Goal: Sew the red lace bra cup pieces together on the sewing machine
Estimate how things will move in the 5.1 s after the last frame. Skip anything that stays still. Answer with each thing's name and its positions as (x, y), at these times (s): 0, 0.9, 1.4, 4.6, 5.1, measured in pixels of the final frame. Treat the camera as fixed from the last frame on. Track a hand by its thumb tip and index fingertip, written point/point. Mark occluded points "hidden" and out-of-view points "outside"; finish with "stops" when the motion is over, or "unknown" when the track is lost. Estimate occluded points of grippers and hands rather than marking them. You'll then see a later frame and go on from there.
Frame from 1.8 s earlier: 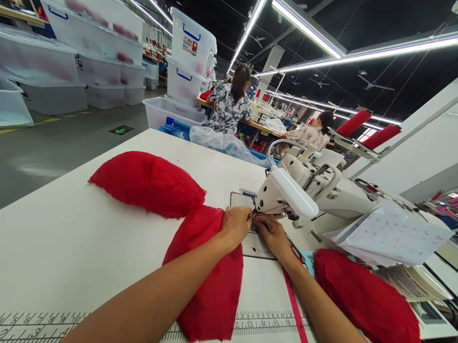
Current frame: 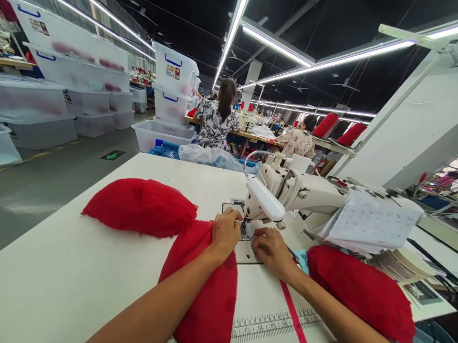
left hand: (232, 224)/(242, 223) (247, 241)/(246, 245) (247, 241)/(243, 241) unknown
right hand: (257, 247)/(253, 252) (259, 247)/(258, 248) (258, 228)/(253, 229) unknown

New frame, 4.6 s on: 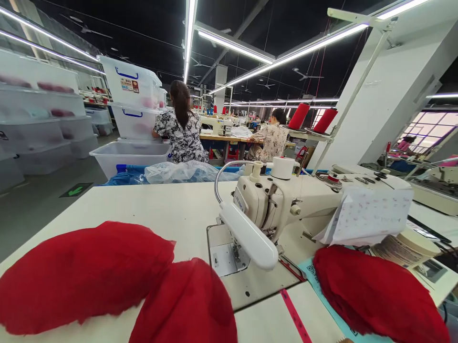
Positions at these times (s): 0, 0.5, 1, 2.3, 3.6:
red-handled thread snips: (290, 267) (290, 267) (290, 267) (290, 267) (285, 256)

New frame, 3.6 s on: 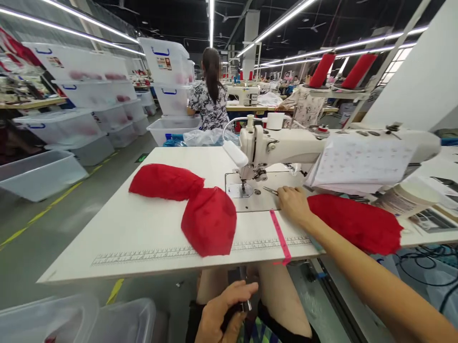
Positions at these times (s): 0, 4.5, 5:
right hand: (282, 196)/(278, 199) (262, 213)/(258, 214) (263, 215)/(258, 217)

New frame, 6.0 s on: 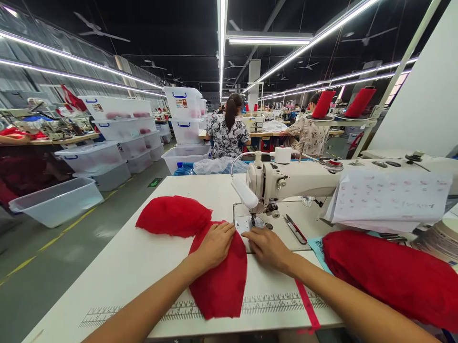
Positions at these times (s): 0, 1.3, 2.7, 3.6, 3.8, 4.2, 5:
red lace bra cup piece: (218, 270) (226, 265) (230, 235) (232, 232) (232, 232) (232, 232) (232, 223)
left hand: (229, 236)/(239, 231) (242, 244)/(243, 227) (255, 239)/(252, 214) (253, 241)/(249, 219) (240, 255)/(248, 244) (240, 287)/(255, 262) (245, 273)/(255, 252)
right hand: (253, 241)/(243, 240) (260, 244)/(250, 248) (263, 236)/(258, 240) (266, 236)/(261, 241) (266, 236)/(261, 241) (265, 236)/(256, 236) (263, 233)/(255, 231)

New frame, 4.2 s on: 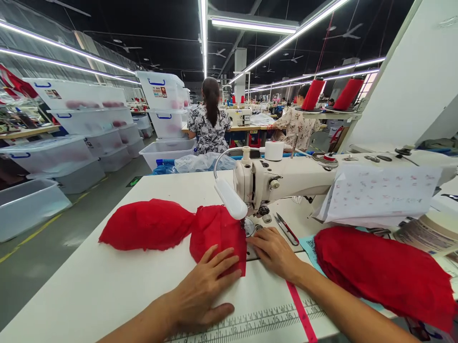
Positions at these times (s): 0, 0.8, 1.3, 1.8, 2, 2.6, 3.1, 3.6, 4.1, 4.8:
red lace bra cup piece: (218, 240) (218, 230) (216, 225) (214, 221) (213, 220) (211, 245) (210, 263) (209, 259) (206, 246) (202, 245)
left hand: (229, 309)/(245, 276) (234, 290)/(244, 263) (240, 264)/(245, 245) (241, 245)/(241, 229) (239, 239)/(241, 227) (238, 261)/(230, 242) (249, 271)/(245, 244) (246, 271)/(246, 244) (241, 250)/(243, 230) (234, 257)/(236, 232)

